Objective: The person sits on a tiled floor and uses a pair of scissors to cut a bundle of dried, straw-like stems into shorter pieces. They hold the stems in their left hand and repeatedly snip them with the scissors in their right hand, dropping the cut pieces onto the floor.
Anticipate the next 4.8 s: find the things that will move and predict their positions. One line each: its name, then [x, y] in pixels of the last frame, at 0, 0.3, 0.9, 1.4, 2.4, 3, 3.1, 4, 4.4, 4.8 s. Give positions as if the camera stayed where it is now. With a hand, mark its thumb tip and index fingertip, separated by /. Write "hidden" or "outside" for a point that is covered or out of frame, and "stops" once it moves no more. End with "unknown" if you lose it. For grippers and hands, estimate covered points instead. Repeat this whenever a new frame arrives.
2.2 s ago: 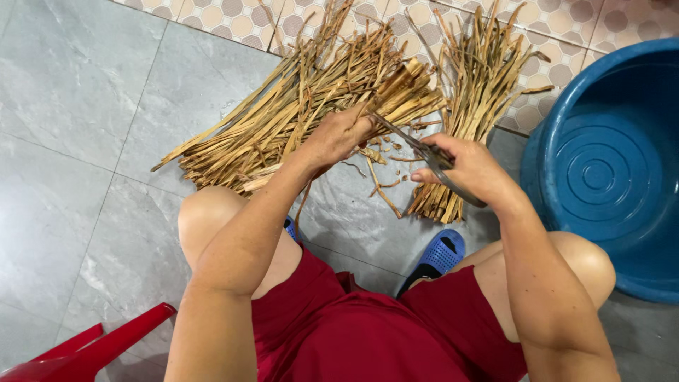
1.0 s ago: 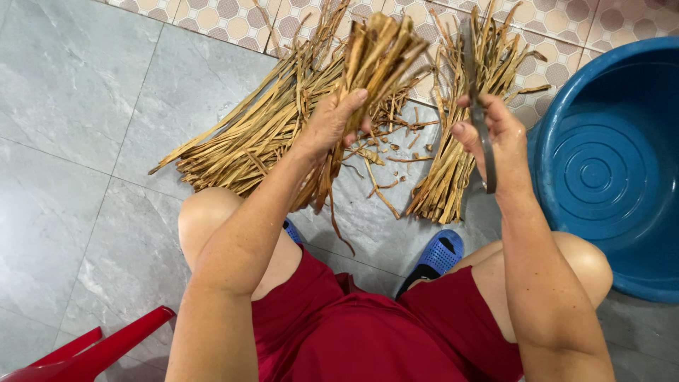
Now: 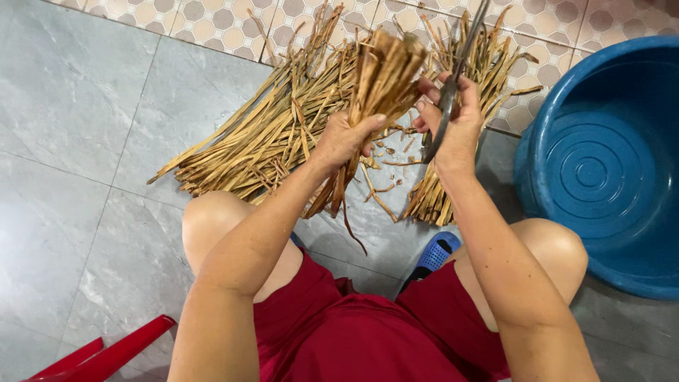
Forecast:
metal scissors: [451, 85] [462, 82] [490, 87] [466, 104] [426, 114] [449, 87] [450, 90] [533, 107] [462, 148] [449, 158]
bundle of dried stems: [363, 119] [369, 122] [341, 107] [335, 104] [332, 109] [400, 129] [405, 128] [423, 125] [343, 113] [311, 113]
left hand: [382, 119]/[378, 131] [389, 128]/[394, 131] [356, 106]/[371, 105] [352, 98]/[366, 93] [348, 97]/[359, 98] [409, 141]/[384, 80] [412, 141]/[384, 81] [396, 94]/[411, 105] [318, 31]/[323, 25] [275, 13]/[289, 12]
right hand: [421, 103]/[443, 78] [430, 92]/[454, 69] [466, 96]/[473, 78] [441, 120]/[448, 99] [410, 131]/[413, 128] [404, 121]/[432, 74] [402, 115]/[427, 77] [442, 133]/[490, 98] [404, 181]/[420, 145] [417, 168]/[420, 150]

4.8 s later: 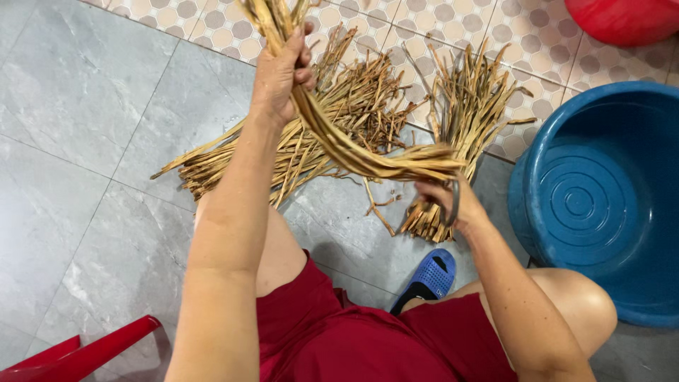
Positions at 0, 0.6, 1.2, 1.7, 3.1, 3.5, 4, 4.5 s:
metal scissors: [449, 180] [434, 152] [432, 154] [419, 162] [447, 146] [444, 145] [458, 138] [452, 133]
bundle of dried stems: [324, 125] [325, 105] [331, 106] [344, 109] [353, 120] [357, 124] [334, 115] [329, 127]
left hand: [303, 32]/[316, 32] [356, 88]/[351, 97] [360, 95]/[366, 100] [371, 108]/[368, 118] [374, 130]/[366, 128] [372, 136]/[366, 135] [342, 128]/[333, 131] [331, 146]/[324, 149]
right hand: [418, 186]/[422, 170] [423, 162]/[420, 148] [423, 160]/[417, 156] [400, 174]/[406, 151] [423, 166]/[439, 139] [421, 166]/[439, 140] [453, 147]/[442, 140] [452, 140]/[435, 139]

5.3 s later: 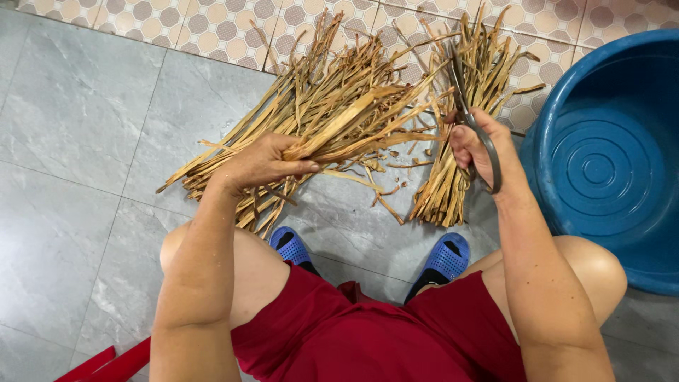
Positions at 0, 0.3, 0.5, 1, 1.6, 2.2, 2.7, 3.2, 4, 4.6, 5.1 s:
metal scissors: [465, 115] [473, 116] [477, 119] [475, 119] [448, 150] [436, 143] [482, 116] [497, 113] [497, 122] [435, 135] [437, 136]
bundle of dried stems: [313, 146] [311, 136] [311, 132] [315, 136] [320, 132] [335, 138] [340, 144] [315, 129] [288, 118] [311, 139] [317, 147]
left hand: [316, 168]/[312, 162] [318, 156]/[314, 146] [318, 149]/[314, 139] [317, 156]/[311, 146] [320, 150]/[323, 132] [334, 158]/[350, 131] [327, 165]/[348, 139] [316, 150]/[317, 141] [289, 135]/[290, 137] [303, 164]/[297, 169] [306, 173]/[298, 176]
right hand: [455, 128]/[450, 121] [452, 133]/[455, 123] [454, 135]/[458, 125] [458, 136]/[463, 123] [425, 167]/[432, 139] [418, 162]/[423, 147] [474, 121]/[463, 120] [489, 117]/[475, 118] [488, 119]/[474, 117] [436, 137]/[420, 146] [440, 136]/[421, 146]

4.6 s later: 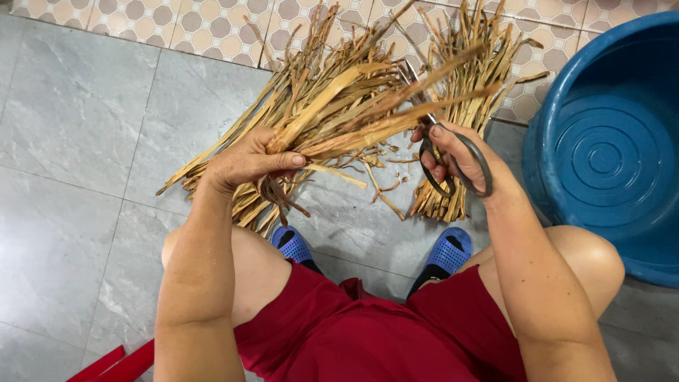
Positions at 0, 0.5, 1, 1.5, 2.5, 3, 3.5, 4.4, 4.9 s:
metal scissors: [433, 127] [435, 128] [446, 116] [425, 133] [431, 132] [414, 145] [407, 144] [415, 132] [444, 111]
bundle of dried stems: [308, 136] [313, 143] [302, 135] [296, 129] [293, 127] [304, 138] [303, 134] [292, 130] [254, 110]
left hand: [300, 161]/[294, 166] [303, 170]/[295, 173] [291, 162]/[288, 166] [283, 159]/[284, 158] [286, 157]/[285, 160] [297, 168]/[292, 168] [298, 162]/[295, 164] [289, 155]/[287, 160] [273, 100]/[273, 112]
right hand: [434, 129]/[418, 140] [438, 128]/[420, 139] [443, 122]/[428, 129] [429, 141]/[414, 151] [433, 137]/[414, 148] [431, 128]/[397, 154] [407, 145]/[395, 160] [420, 130]/[405, 146] [444, 111]/[424, 119]

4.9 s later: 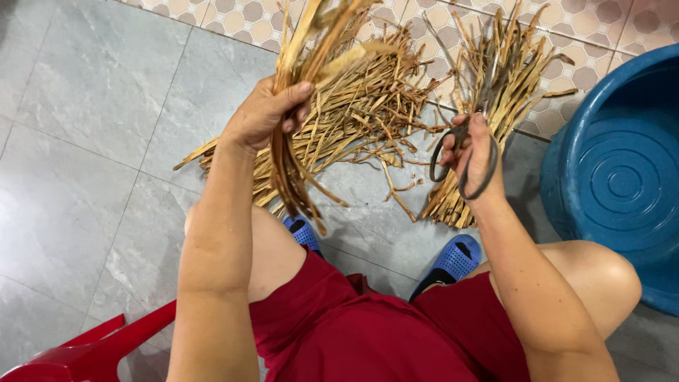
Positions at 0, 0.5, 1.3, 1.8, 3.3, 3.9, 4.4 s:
metal scissors: [477, 119] [463, 119] [458, 119] [401, 125] outside outside [616, 141]
bundle of dried stems: [289, 95] [301, 92] [272, 89] [373, 103] [499, 130] [483, 142] [485, 144]
left hand: [309, 88]/[306, 100] [307, 95]/[310, 99] [284, 66]/[297, 70] [363, 34]/[382, 38] [492, 171]/[474, 157] [483, 199]/[462, 180] [347, 145]/[339, 127]
right hand: [479, 118]/[454, 124] [459, 122]/[439, 121] [438, 123]/[437, 118] [369, 155]/[394, 111] outside outside [655, 114]/[617, 112]

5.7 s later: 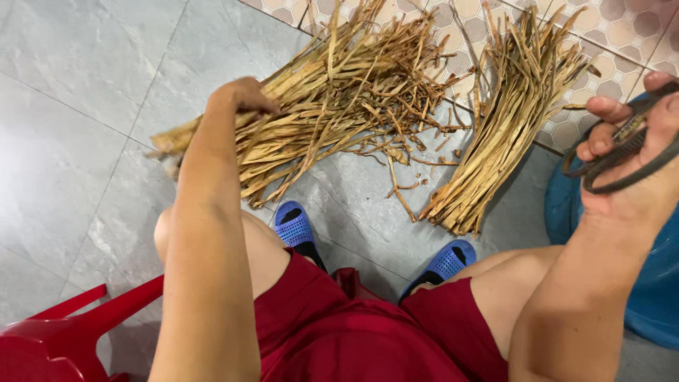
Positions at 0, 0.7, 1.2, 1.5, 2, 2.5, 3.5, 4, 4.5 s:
metal scissors: [631, 138] [588, 121] [539, 129] [541, 118] [545, 144] [554, 164] [579, 133] [628, 139] [576, 133]
bundle of dried stems: [265, 98] [299, 83] [353, 76] [364, 80] [366, 43] [456, 144] [464, 164] [402, 134] [432, 153]
left hand: [272, 108]/[258, 101] [313, 63]/[306, 52] [382, 105]/[369, 94] [380, 127]/[373, 122] [341, 12]/[346, 13] [429, 123]/[441, 127] [454, 178]/[448, 186] [425, 145]/[425, 135] [453, 185]/[453, 169]
right hand: [672, 120]/[645, 112] [577, 119]/[571, 114] [509, 132]/[522, 119] [514, 125]/[526, 111] [518, 135]/[534, 126] [488, 173]/[529, 117] [514, 146]/[525, 125] [584, 134]/[603, 119] [530, 136]/[573, 124]

